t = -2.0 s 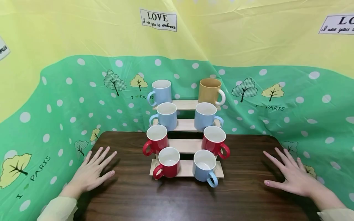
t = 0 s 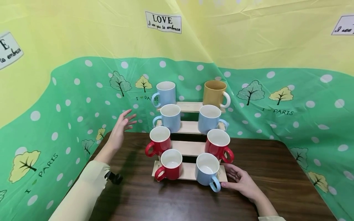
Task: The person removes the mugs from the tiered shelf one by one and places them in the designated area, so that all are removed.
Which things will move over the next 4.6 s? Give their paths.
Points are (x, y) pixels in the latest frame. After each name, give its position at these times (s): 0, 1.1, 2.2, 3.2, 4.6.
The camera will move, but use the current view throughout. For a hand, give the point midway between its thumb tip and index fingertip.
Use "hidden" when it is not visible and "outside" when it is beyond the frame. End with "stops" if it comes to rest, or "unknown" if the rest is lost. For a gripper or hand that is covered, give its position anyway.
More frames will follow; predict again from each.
light blue mug: (166, 93) (166, 93) (166, 94) (157, 83) (123, 113)
left hand: (134, 114) (165, 84) (172, 88) (164, 76) (127, 108)

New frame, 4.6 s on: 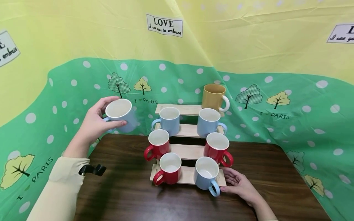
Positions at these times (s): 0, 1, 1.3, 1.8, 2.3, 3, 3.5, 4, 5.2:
light blue mug: (122, 115) (124, 135) (128, 137) (132, 139) (135, 141) stops
left hand: (127, 110) (128, 131) (133, 133) (137, 135) (140, 136) stops

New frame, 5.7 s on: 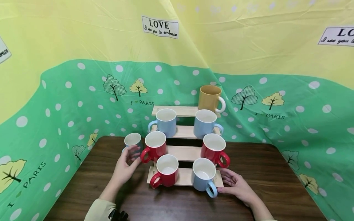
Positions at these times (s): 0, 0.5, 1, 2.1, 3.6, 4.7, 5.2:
left hand: (144, 153) (150, 163) (155, 172) (157, 175) stops
right hand: (224, 179) (224, 179) (224, 179) (224, 179) (234, 98) (218, 90) (217, 91)

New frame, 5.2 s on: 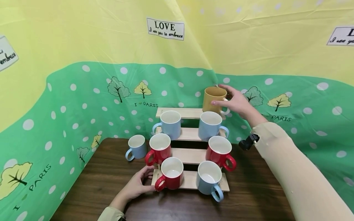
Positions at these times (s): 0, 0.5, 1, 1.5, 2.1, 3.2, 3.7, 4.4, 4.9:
mustard yellow mug with white handle: (215, 99) (219, 99) (232, 95) (242, 98) (257, 111) (248, 136) (243, 142) (239, 148) (237, 149)
right hand: (222, 93) (227, 93) (240, 88) (251, 91) (266, 105) (257, 132) (251, 138) (246, 145) (244, 146)

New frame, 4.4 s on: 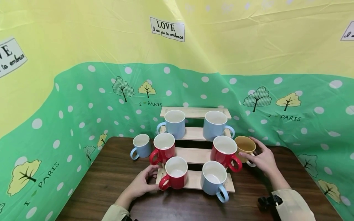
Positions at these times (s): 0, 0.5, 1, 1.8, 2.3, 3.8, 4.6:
right hand: (252, 145) (249, 147) (249, 147) (258, 128) (255, 117) (223, 118) (220, 120)

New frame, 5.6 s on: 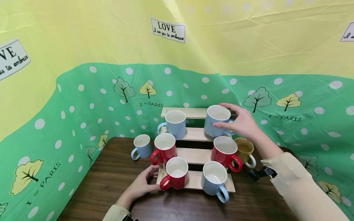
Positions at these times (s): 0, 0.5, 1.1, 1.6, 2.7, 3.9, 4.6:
light blue mug: (217, 121) (220, 114) (237, 109) (256, 118) (271, 134) (265, 148) (264, 151)
right hand: (223, 114) (227, 107) (244, 103) (264, 111) (281, 127) (275, 143) (274, 147)

